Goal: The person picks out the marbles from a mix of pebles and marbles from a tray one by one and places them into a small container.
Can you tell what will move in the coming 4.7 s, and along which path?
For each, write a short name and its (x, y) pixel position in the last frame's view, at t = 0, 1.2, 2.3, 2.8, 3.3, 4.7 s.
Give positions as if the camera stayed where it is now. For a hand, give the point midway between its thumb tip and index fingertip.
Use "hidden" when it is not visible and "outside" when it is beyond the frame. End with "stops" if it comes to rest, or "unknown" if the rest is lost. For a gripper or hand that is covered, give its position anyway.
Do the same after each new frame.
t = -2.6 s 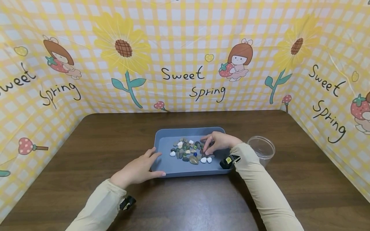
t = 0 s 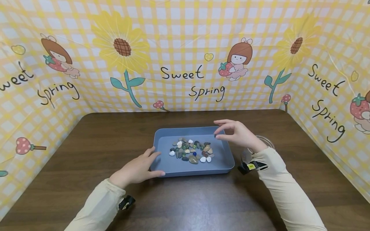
dark glass marble: (215, 135) (231, 137) (246, 137) (249, 138) (250, 139) hidden
right hand: (209, 136) (224, 137) (238, 138) (242, 138) (244, 140) (242, 137)

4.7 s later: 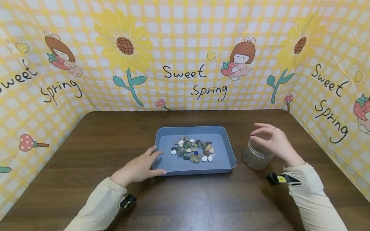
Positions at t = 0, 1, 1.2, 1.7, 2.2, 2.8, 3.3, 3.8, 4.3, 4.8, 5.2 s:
pale glass marble: (204, 151) (204, 151) (204, 151) (204, 151) (204, 151) (204, 151) (204, 151) (204, 151) (203, 152) (203, 149) (201, 144)
right hand: (243, 137) (214, 132) (209, 132) (202, 133) (199, 135) (196, 139) (196, 146) (197, 150) (198, 151) (197, 149) (196, 144)

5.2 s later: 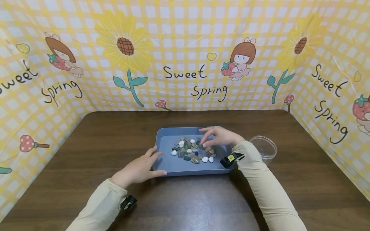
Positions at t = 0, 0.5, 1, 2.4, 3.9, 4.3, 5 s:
pale glass marble: (202, 144) (201, 142) (203, 138) (214, 135) (238, 137) (245, 138) (249, 139)
right hand: (196, 145) (196, 141) (198, 139) (208, 135) (231, 137) (238, 139) (242, 140)

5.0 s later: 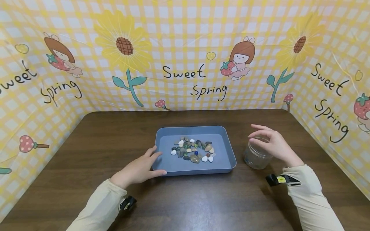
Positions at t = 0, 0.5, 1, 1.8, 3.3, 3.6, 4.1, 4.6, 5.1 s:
right hand: (242, 139) (243, 140) (244, 142) (241, 137) (203, 134) (200, 136) (199, 141) (199, 148) (200, 151)

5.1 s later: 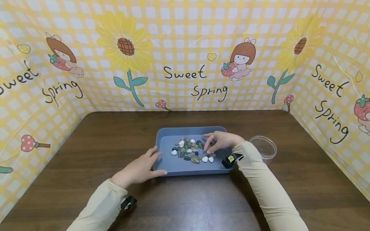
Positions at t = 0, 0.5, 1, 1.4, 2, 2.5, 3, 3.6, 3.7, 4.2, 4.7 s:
red glass marble: (209, 155) (207, 155) (207, 154) (204, 147) (204, 141) (206, 138) (212, 137) (222, 136) (224, 136) (233, 136) (243, 137)
right hand: (200, 152) (201, 155) (200, 154) (198, 148) (197, 142) (200, 138) (206, 137) (216, 137) (218, 136) (227, 136) (236, 138)

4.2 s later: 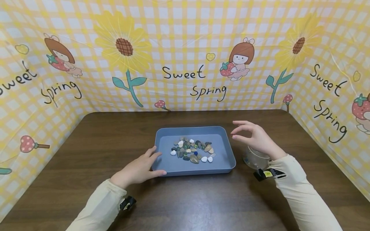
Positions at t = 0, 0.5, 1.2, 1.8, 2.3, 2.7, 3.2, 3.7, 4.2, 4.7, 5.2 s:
red glass marble: (232, 135) (241, 137) (251, 140) hidden hidden hidden hidden hidden hidden hidden hidden
right hand: (225, 136) (235, 137) (243, 140) (244, 143) (244, 143) (239, 136) (221, 132) (208, 134) (200, 135) (194, 138) (190, 142)

